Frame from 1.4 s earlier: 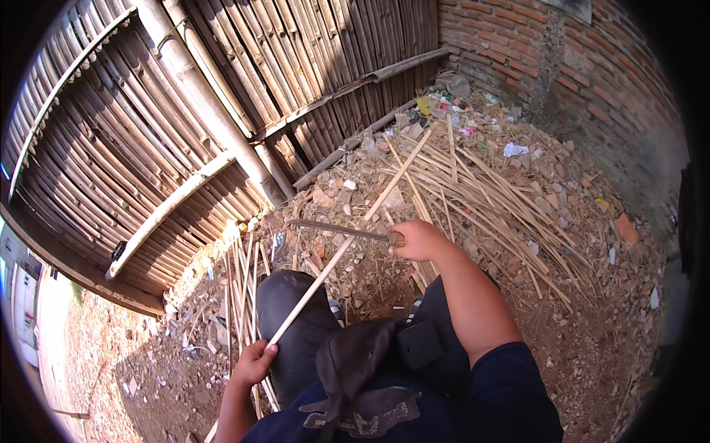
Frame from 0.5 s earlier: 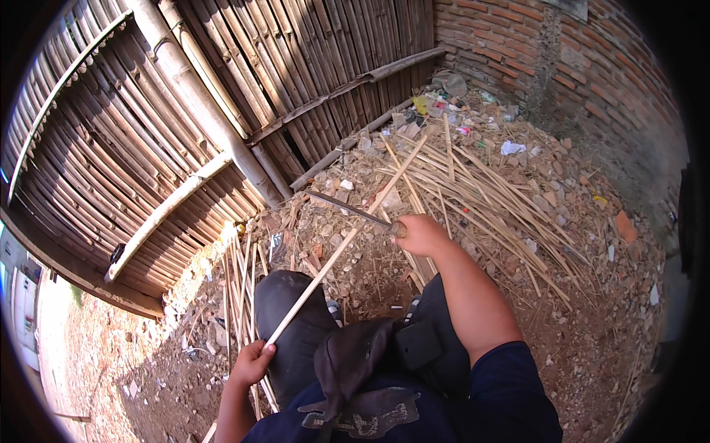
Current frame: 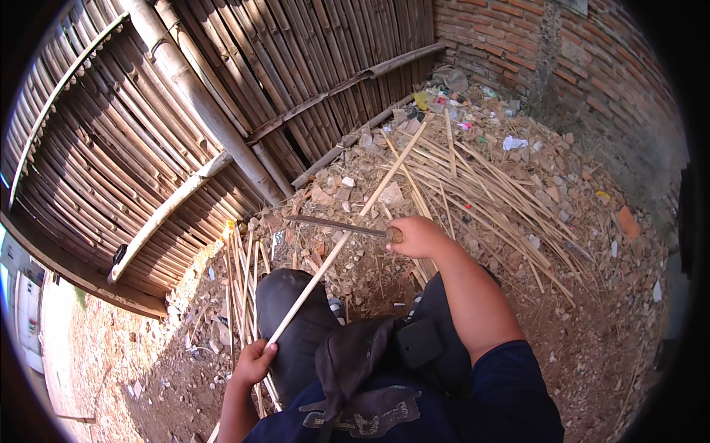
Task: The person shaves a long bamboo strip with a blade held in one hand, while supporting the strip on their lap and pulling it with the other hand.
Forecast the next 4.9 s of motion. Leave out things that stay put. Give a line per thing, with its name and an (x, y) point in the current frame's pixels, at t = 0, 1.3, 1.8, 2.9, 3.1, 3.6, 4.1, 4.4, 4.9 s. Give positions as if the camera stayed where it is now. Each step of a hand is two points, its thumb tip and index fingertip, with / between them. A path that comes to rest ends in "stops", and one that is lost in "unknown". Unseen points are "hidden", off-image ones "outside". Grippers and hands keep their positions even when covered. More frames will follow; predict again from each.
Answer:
long bamboo strip: (324, 269) (325, 284) (322, 281) (332, 276) stops
long knife with wooden handle: (346, 227) (344, 245) (333, 260) (338, 237) (346, 225) (354, 217) (347, 232) (349, 224) (339, 242)
right hand: (391, 249)/(389, 230) (392, 259)/(395, 244) (382, 266)/(387, 251) (384, 260)/(386, 244) (387, 248)/(394, 234) (392, 245)/(397, 230) (391, 254)/(393, 239) (393, 248)/(395, 233) (388, 259)/(387, 241)

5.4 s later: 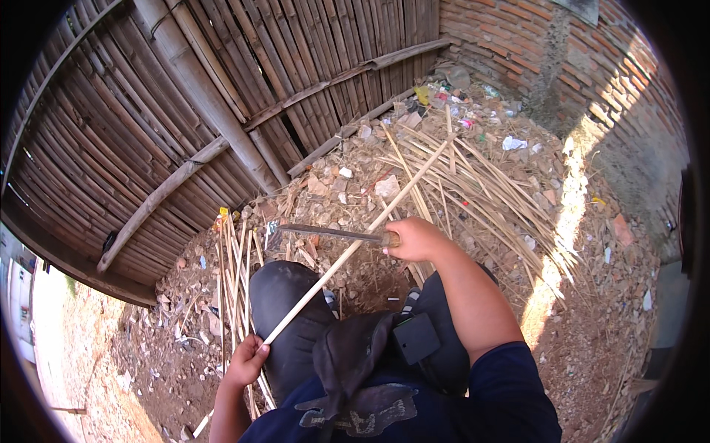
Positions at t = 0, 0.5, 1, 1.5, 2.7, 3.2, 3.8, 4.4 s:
long knife with wooden handle: (339, 233) (340, 232) (339, 232) (339, 232) (341, 232) (359, 206) (340, 231) (347, 221)
right hand: (388, 255)/(387, 234) (387, 255)/(387, 234) (387, 255)/(386, 234) (387, 255)/(387, 235) (389, 255)/(388, 233) (403, 238)/(404, 222) (392, 250)/(392, 233) (393, 248)/(394, 234)

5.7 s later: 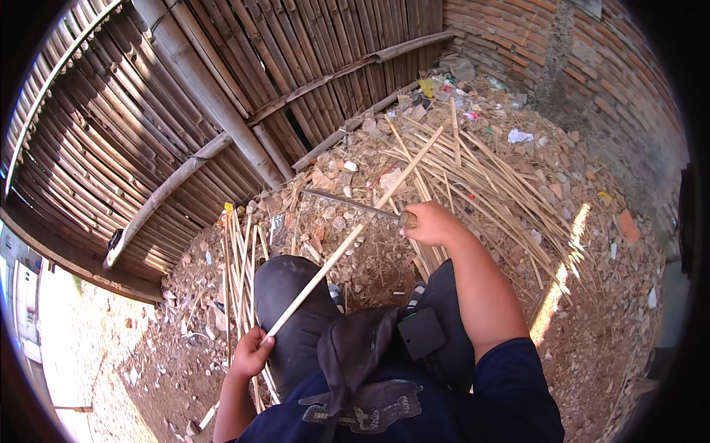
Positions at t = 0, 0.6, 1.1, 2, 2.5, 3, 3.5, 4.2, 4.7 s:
long knife with wooden handle: (359, 205) (359, 203) (359, 204) (359, 203) (357, 202) (359, 209) (366, 202) (352, 218) (351, 217)

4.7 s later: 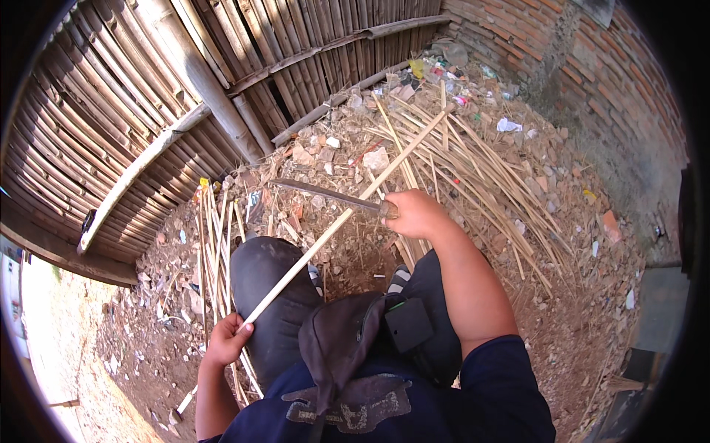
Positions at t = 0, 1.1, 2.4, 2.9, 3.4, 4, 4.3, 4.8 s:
long knife with wooden handle: (336, 196) (336, 194) (341, 194) (345, 186) (340, 192) (347, 186) (345, 190) (344, 190)

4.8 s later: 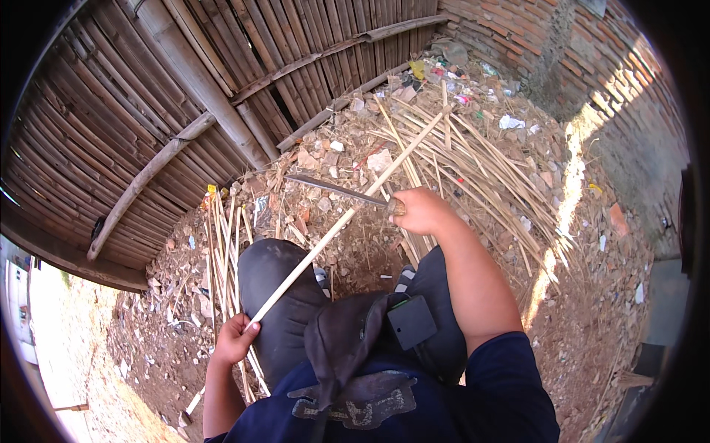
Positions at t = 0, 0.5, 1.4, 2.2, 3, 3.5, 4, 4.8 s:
long knife with wooden handle: (346, 192) (361, 178) (344, 196) (351, 184) (354, 184) (353, 184) (352, 184) (342, 196)

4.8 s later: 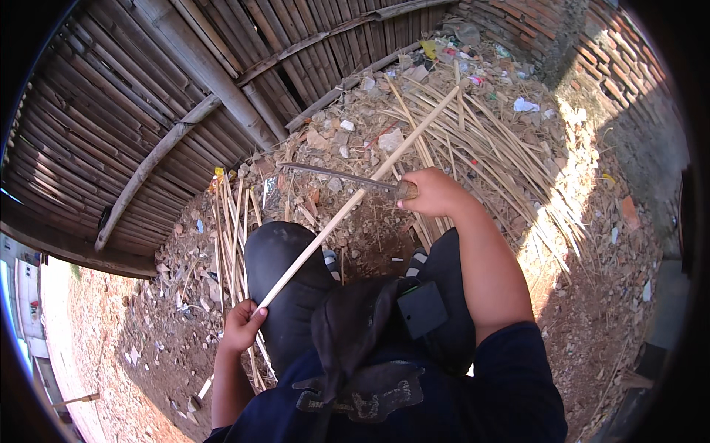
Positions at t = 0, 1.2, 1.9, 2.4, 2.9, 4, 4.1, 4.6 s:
long knife with wooden handle: (351, 177) (359, 170) (360, 166) (355, 172) stops

